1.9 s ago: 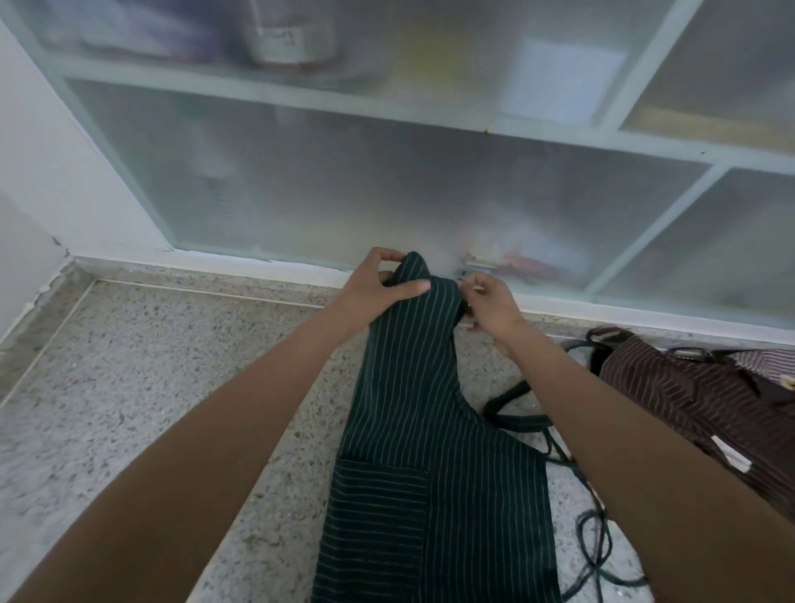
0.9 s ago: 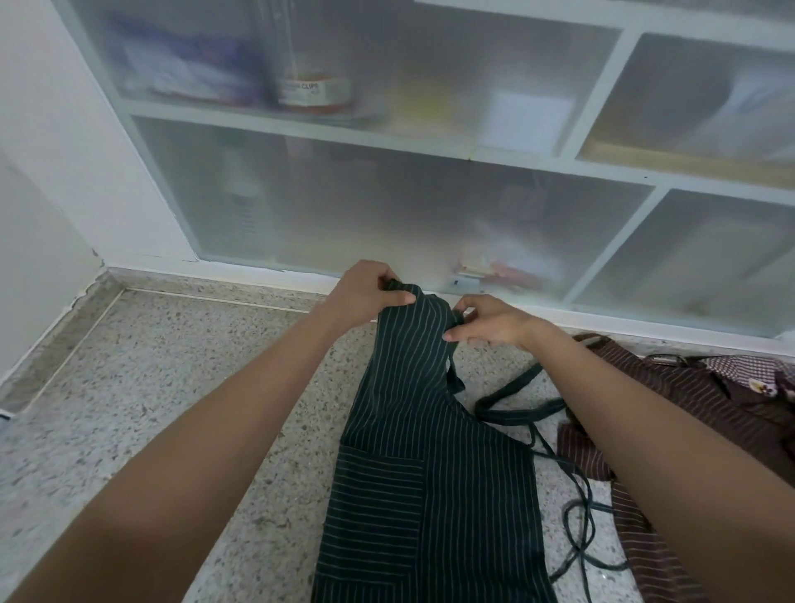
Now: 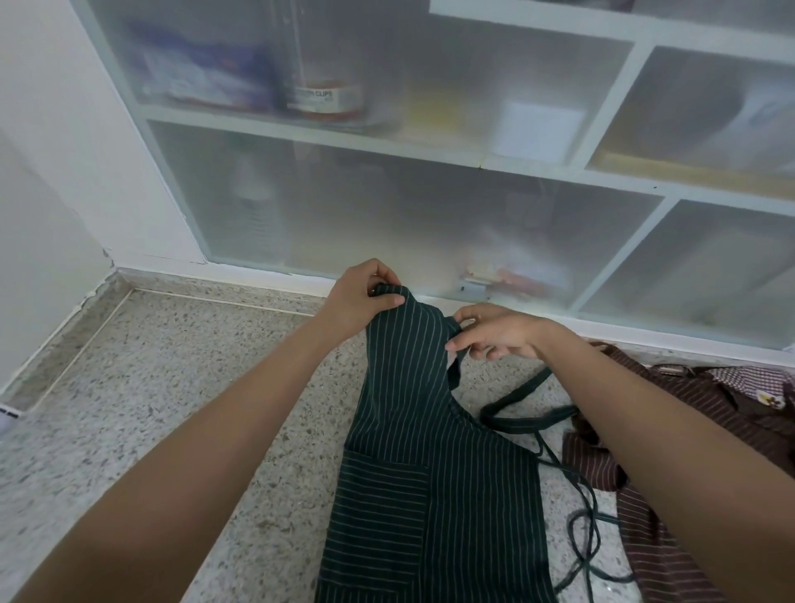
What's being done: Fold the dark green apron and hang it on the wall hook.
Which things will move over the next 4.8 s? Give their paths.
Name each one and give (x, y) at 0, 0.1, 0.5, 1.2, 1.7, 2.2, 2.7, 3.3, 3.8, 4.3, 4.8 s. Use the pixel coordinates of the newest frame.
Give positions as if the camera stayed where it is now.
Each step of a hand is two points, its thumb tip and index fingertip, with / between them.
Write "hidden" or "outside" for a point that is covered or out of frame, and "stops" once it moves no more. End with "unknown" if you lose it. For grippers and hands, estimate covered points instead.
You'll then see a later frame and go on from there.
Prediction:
dark green striped apron: (432, 475) (433, 474) (431, 474) (430, 478) (429, 479) (429, 482) (428, 479) (427, 461) (425, 459) (427, 486) (425, 492)
left hand: (403, 300)/(399, 286) (398, 301)/(395, 287) (418, 314)/(414, 291) (402, 308)/(383, 322) (408, 290)/(406, 297) (412, 298)/(454, 271) (398, 308)/(382, 312) (382, 260)/(386, 261) (384, 302)/(386, 297) (397, 392)/(401, 364) (389, 416)/(389, 348)
right hand: (451, 354)/(448, 330) (461, 350)/(453, 326) (447, 271)/(461, 289) (426, 310)/(420, 290) (427, 311)/(436, 296) (424, 323)/(425, 318) (444, 316)/(442, 307) (425, 323)/(441, 271) (436, 314)/(455, 290) (422, 412)/(421, 374) (423, 446)/(424, 374)

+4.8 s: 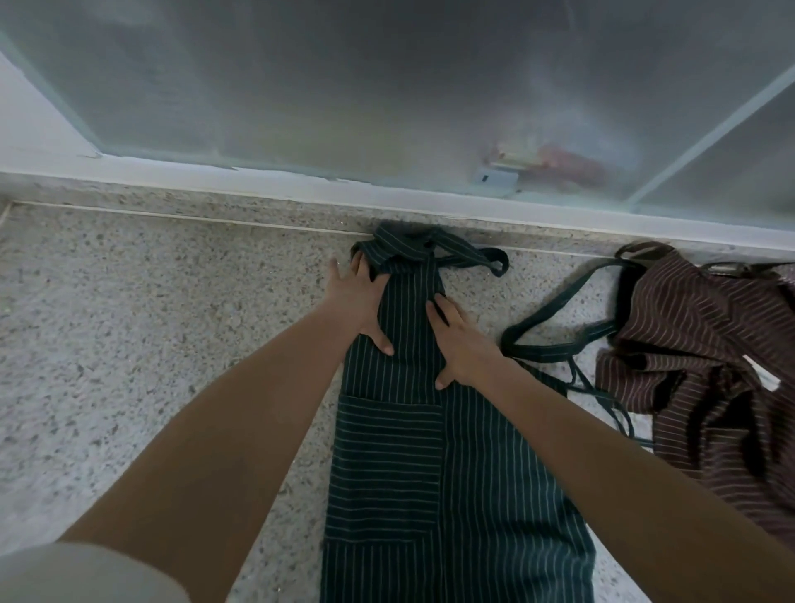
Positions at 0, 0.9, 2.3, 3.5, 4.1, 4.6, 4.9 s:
dark green striped apron: (441, 435) (449, 494) (452, 543) (449, 555) outside outside outside
left hand: (391, 353)/(384, 265) (420, 489)/(413, 443) outside/(419, 555) outside/(298, 590) outside outside outside
right hand: (435, 384)/(432, 296) (474, 495)/(485, 436) outside outside outside outside outside

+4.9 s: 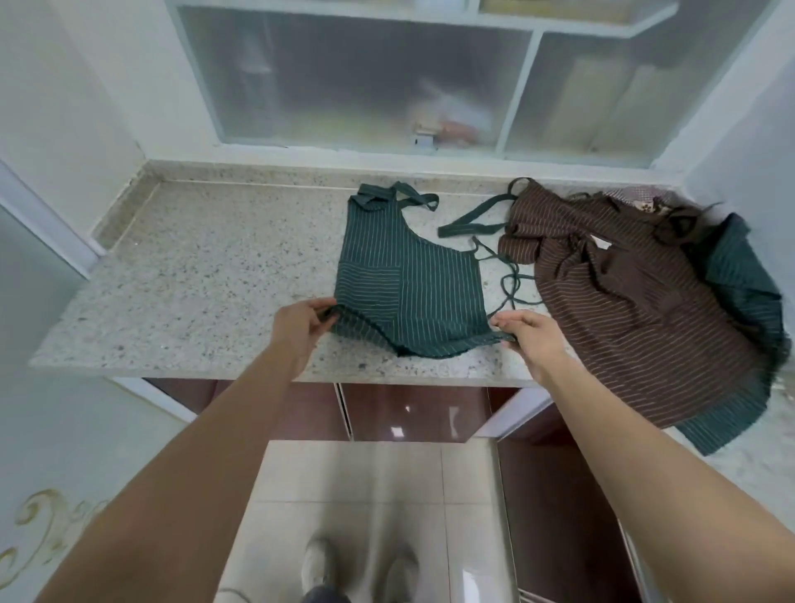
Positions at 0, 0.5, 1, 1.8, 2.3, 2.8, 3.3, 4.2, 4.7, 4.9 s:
dark green striped apron: (407, 286) (413, 248) (404, 240) (405, 243) (405, 203) (407, 163) (411, 160) (408, 157) (404, 174) (392, 192)
left hand: (319, 330)/(336, 305) (316, 197)/(312, 200) (341, 188)/(338, 196) (365, 188)/(371, 189) (400, 140)/(401, 140) (408, 92)/(404, 94) (412, 74)/(416, 77) (398, 104)/(391, 105) (399, 103)/(389, 110) (389, 117)/(382, 126)
right hand: (505, 330)/(495, 323) (501, 220)/(502, 217) (456, 191)/(456, 193) (452, 201)/(450, 203) (402, 152)/(401, 135) (402, 108)/(415, 89) (405, 105)/(410, 107) (408, 87)/(408, 79) (412, 101)/(414, 95) (416, 124)/(410, 111)

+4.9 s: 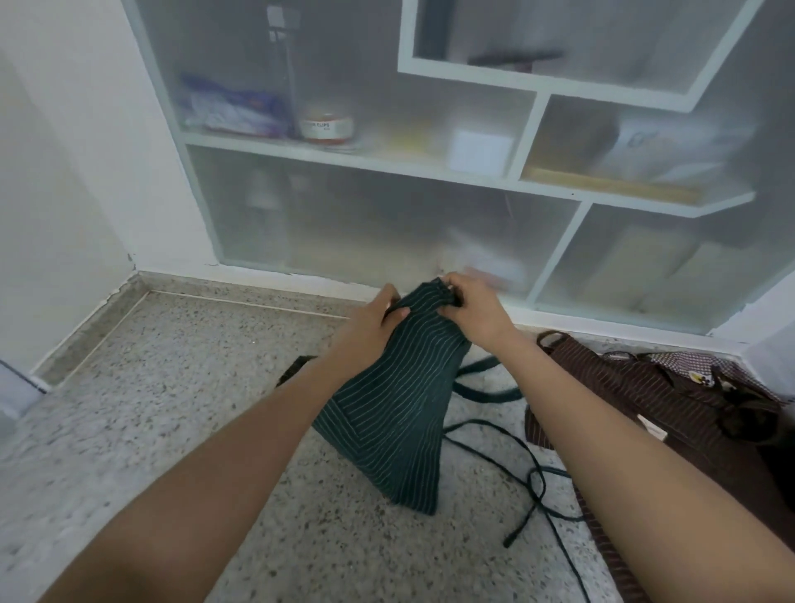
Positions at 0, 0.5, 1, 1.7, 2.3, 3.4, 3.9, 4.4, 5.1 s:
dark green striped apron: (400, 395) (352, 428) (347, 426) (356, 429) (356, 436) (352, 444) (343, 437) (357, 440) (359, 342)
left hand: (406, 304)/(396, 312) (298, 376)/(268, 374) (298, 398)/(290, 410) (286, 450)/(294, 399) (280, 433)/(286, 431) (314, 394)/(314, 404) (323, 391)/(339, 363) (334, 425)/(328, 423) (332, 280)/(330, 273)
right hand: (439, 309)/(433, 293) (360, 402)/(370, 362) (346, 444)/(365, 395) (359, 461)/(379, 410) (347, 467)/(373, 403) (326, 401)/(341, 390) (344, 349)/(346, 367) (390, 365)/(383, 337) (427, 291)/(438, 283)

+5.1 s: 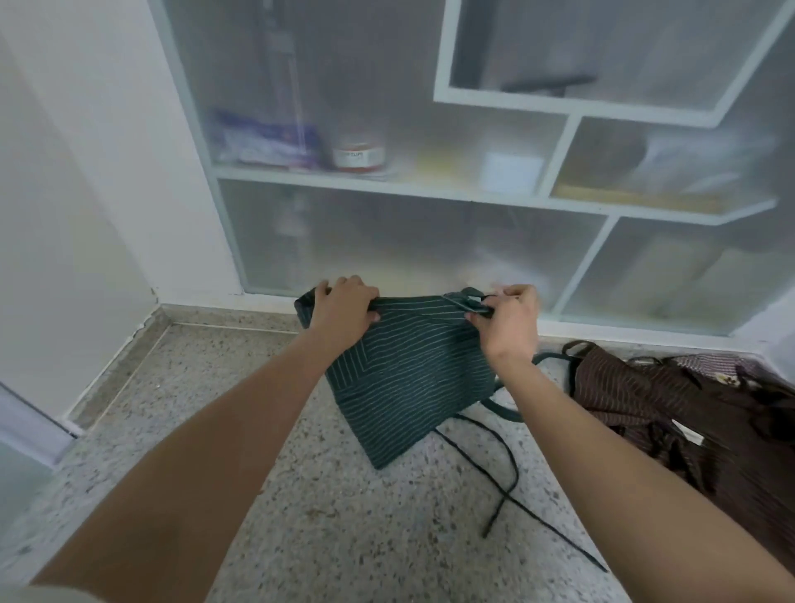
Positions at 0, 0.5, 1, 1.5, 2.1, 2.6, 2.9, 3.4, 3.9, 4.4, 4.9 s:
dark green striped apron: (407, 367) (417, 350) (415, 347) (413, 356) (396, 348) (387, 429) (382, 505) (378, 498) (377, 497) (382, 490) (384, 496)
left hand: (377, 307)/(373, 300) (347, 292)/(340, 282) (336, 280)/(326, 279) (323, 311)/(323, 298) (313, 286)/(316, 287) (300, 431)/(307, 432) (295, 515)/(289, 547) (322, 443)/(312, 413) (336, 486)/(341, 413) (343, 479)/(344, 409) (329, 406)/(321, 389)
right hand: (472, 313)/(481, 304) (492, 311)/(480, 306) (509, 320)/(503, 316) (519, 345)/(521, 341) (491, 344)/(478, 341) (475, 439)/(466, 458) (470, 562)/(469, 568) (436, 435)/(439, 422) (407, 457)/(411, 454) (414, 444)/(417, 404) (419, 436)/(432, 406)

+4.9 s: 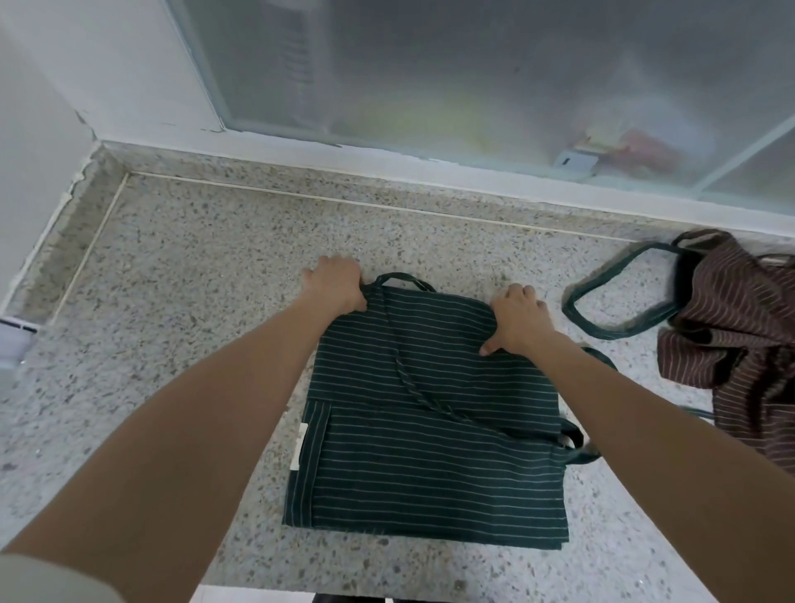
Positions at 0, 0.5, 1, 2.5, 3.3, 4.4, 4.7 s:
dark green striped apron: (435, 416) (435, 433) (437, 488) (431, 485) (427, 502) (423, 483) (443, 490)
left hand: (363, 307)/(351, 282) (369, 332)/(383, 301) (332, 492)/(356, 421) (333, 556)/(384, 540) (337, 495)/(330, 486) (337, 476)/(325, 447) (379, 495)/(366, 421)
right hand: (480, 350)/(497, 310) (505, 354)/(502, 335) (527, 481)/(510, 427) (457, 529)/(410, 474) (448, 558)/(454, 538) (401, 522)/(424, 416) (401, 524)/(425, 416)

